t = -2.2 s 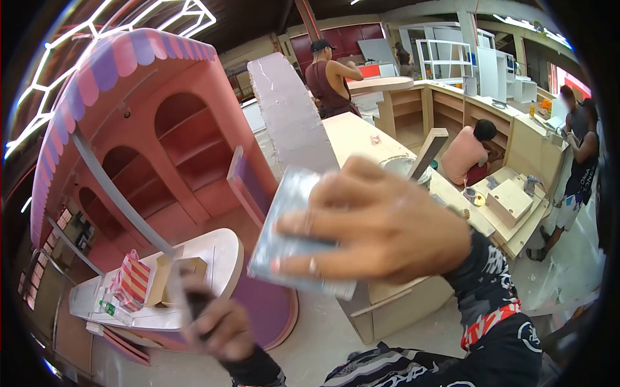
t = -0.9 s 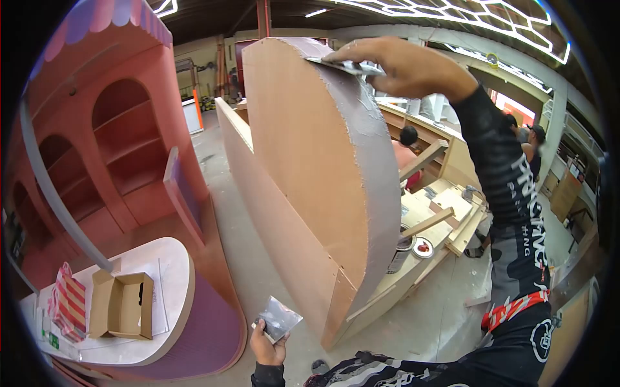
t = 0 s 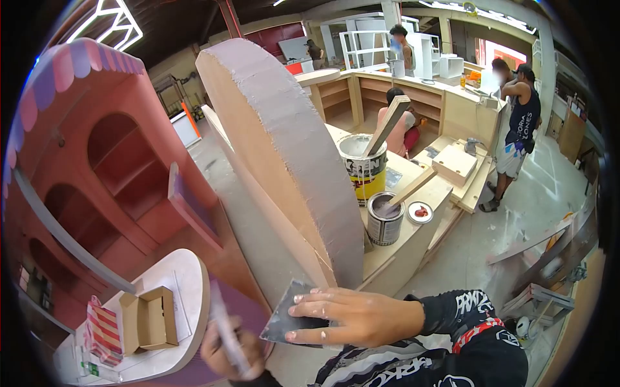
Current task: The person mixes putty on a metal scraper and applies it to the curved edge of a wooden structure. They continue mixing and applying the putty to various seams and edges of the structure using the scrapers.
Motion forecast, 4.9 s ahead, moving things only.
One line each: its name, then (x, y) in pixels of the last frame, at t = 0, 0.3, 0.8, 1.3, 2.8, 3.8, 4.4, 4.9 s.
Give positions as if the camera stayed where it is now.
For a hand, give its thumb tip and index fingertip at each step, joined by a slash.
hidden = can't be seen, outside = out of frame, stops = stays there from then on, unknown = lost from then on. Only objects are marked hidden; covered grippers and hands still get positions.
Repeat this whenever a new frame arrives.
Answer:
dark metal putty scraper: (295, 315) (319, 316) (289, 36) (288, 66) (313, 113) (214, 38) (311, 116) (366, 245)
shiny metal putty scraper: (226, 327) (280, 331) (301, 329) (294, 333) (264, 295) (289, 303) (270, 282) (284, 299)
left hand: (215, 331)/(215, 312) (283, 350)/(273, 346) (305, 355)/(284, 334) (299, 351)/(281, 331) (238, 312)/(244, 293) (274, 309)/(278, 300) (253, 289)/(260, 275) (255, 314)/(266, 271)
right hand: (328, 334)/(293, 334) (331, 304)/(308, 302) (299, 51)/(291, 32) (300, 74)/(286, 60) (349, 118)/(313, 108) (238, 32)/(207, 41) (342, 124)/(309, 108) (402, 272)/(380, 271)

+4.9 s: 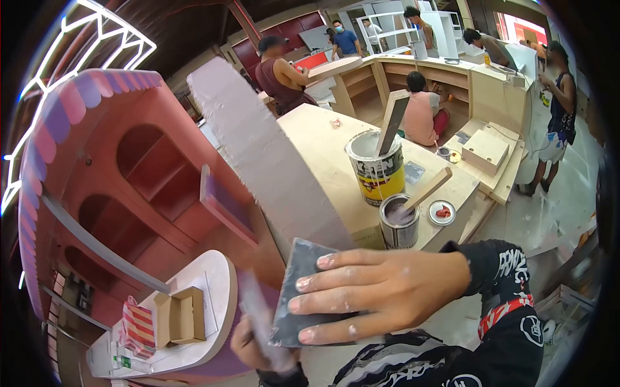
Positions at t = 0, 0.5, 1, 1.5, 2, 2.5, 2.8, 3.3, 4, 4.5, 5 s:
dark metal putty scraper: (310, 293) (251, 56) (250, 72) (281, 97) (326, 158) (415, 320) (437, 332) (320, 365) (348, 335) (276, 263) (335, 275)
shiny metal putty scraper: (262, 319) (293, 334) (301, 358) (313, 343) (330, 343) (377, 344) (411, 341) (314, 361) (302, 371) stops
left hand: (235, 330)/(246, 294) (278, 344)/(280, 326) (291, 368)/(292, 355) (302, 353)/(302, 341) (318, 353)/(320, 342) (361, 351)/(366, 334) (407, 360)/(415, 348) (305, 353)/(317, 345) (295, 369)/(302, 362) (296, 371)/(302, 367) (294, 372)/(299, 371)
right hand: (353, 322)/(314, 325) (263, 64)/(254, 55) (259, 75)/(245, 70) (287, 105)/(276, 95) (349, 158)/(327, 154) (432, 321)/(416, 321) (432, 318)/(409, 317) (351, 380)/(330, 380) (352, 350)/(348, 336) (319, 285)/(277, 263) (367, 288)/(328, 279)

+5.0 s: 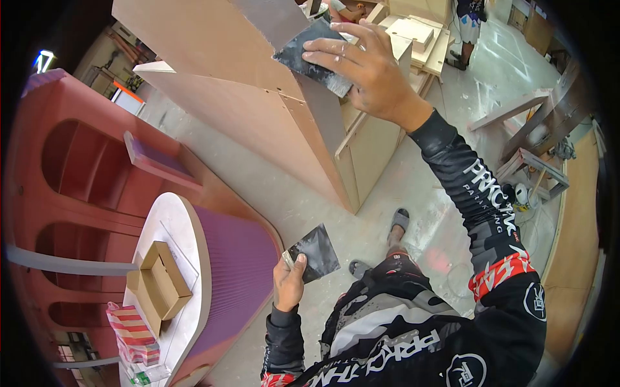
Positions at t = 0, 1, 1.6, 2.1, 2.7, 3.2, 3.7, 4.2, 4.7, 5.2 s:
dark metal putty scraper: (312, 56) (336, 152) (312, 164) (247, 3) (310, 76) (338, 181) (388, 147) outside outside outside
shiny metal putty scraper: (313, 253) (262, 228) (307, 230) (284, 233) (301, 230) (313, 216) (327, 208) (329, 216) (319, 214) (308, 226)
left hand: (302, 255)/(307, 254) (247, 234)/(253, 211) (293, 234)/(299, 223) (264, 239)/(268, 223) (288, 235)/(292, 224) (293, 221)/(299, 210) (322, 230)/(330, 209) (332, 231)/(328, 209) (324, 228)/(318, 207) (311, 234)/(308, 213)
right hand: (350, 68)/(307, 57) (366, 173)/(336, 156) (343, 208)/(312, 191) (297, 13)/outside (333, 98)/(304, 84) (368, 197)/(342, 188) (404, 138)/(373, 117) outside outside outside

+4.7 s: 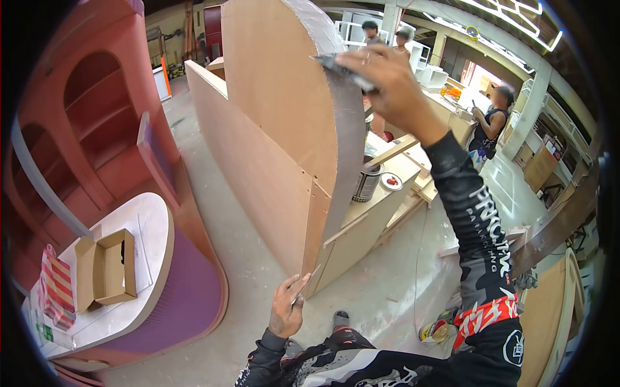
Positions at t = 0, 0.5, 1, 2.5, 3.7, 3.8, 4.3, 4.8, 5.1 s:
dark metal putty scraper: (344, 70) (344, 73) (363, 200) (335, 300) (361, 212) (364, 228) (393, 240) (395, 243) (394, 262)
shiny metal putty scraper: (304, 284) (292, 290) (306, 264) (310, 296) (301, 282) (314, 283) (373, 263) (397, 261) (340, 269)
left hand: (303, 297)/(307, 278) (294, 297)/(295, 280) (287, 266)/(295, 257) (304, 306)/(318, 291) (287, 283)/(291, 276) (300, 281)/(305, 275) (364, 267)/(358, 260) (382, 262)/(383, 257) (342, 281)/(331, 276)
right hand: (371, 84)/(345, 61) (371, 88)/(344, 67) (374, 218)/(360, 198) (355, 296)/(346, 286) (362, 233)/(355, 216) (373, 250)/(366, 234) (403, 244)/(395, 240) (404, 246)/(393, 249) (400, 254)/(393, 247)

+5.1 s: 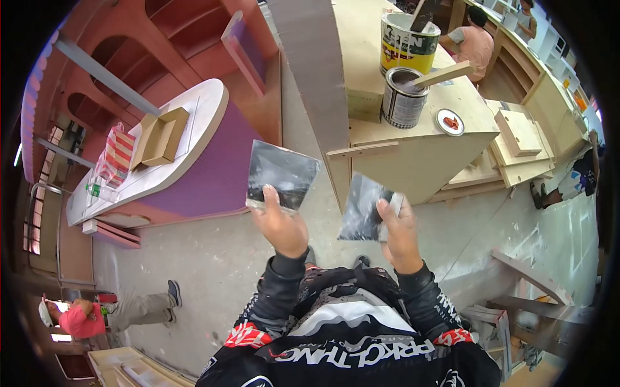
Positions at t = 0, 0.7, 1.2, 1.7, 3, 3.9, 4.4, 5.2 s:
dark metal putty scraper: (368, 208) (380, 199) (353, 247) (323, 196) (307, 154) (262, 182) (255, 241) (277, 227)
shiny metal putty scraper: (281, 177) (323, 248) (292, 209) (253, 225) (228, 227) (225, 212) (207, 210) (246, 200)
left hand: (273, 190)/(268, 179) (315, 234)/(319, 236) (272, 215)/(278, 204) (249, 221)/(253, 219) (220, 217)/(226, 219) (216, 205)/(224, 203) (200, 220)/(204, 205) (236, 190)/(246, 188)
right hand: (380, 204)/(379, 190) (382, 208)/(386, 194) (363, 249)/(357, 241) (326, 202)/(323, 206) (294, 157)/(315, 149) (257, 197)/(264, 172) (264, 245)/(261, 230) (281, 246)/(270, 226)

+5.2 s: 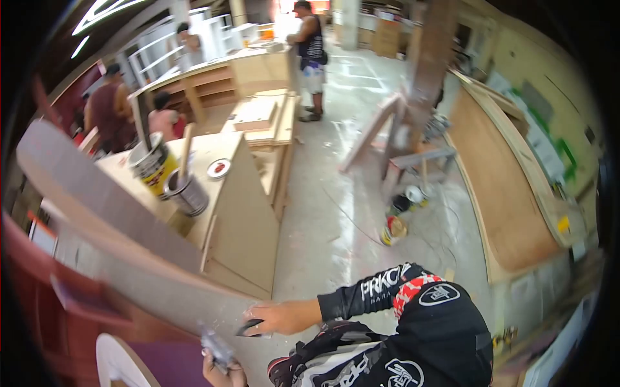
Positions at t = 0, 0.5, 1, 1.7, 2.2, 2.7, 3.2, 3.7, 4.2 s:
dark metal putty scraper: (250, 327) (241, 351) (172, 311) (150, 271) (136, 276) (158, 374) (206, 371) (248, 354) (188, 279)
shiny metal putty scraper: (218, 349) (177, 315) (184, 360) (188, 378) (180, 367) (158, 368) (176, 351) (195, 337) (195, 337)
left hand: (206, 354)/(207, 344) (167, 322)/(169, 314) (174, 354)/(183, 354) (178, 374)/(187, 375) (169, 365)/(173, 360) (155, 371)/(156, 364) (168, 356)/(166, 347) (184, 346)/(184, 336) (185, 343)/(185, 335)
right hand: (269, 331)/(247, 331) (242, 340)/(235, 333) (175, 320)/(177, 310) (154, 282)/(141, 264) (140, 286)/(128, 269) (179, 384)/(151, 377) (205, 367)/(201, 357) (242, 338)/(242, 348) (195, 284)/(195, 269)

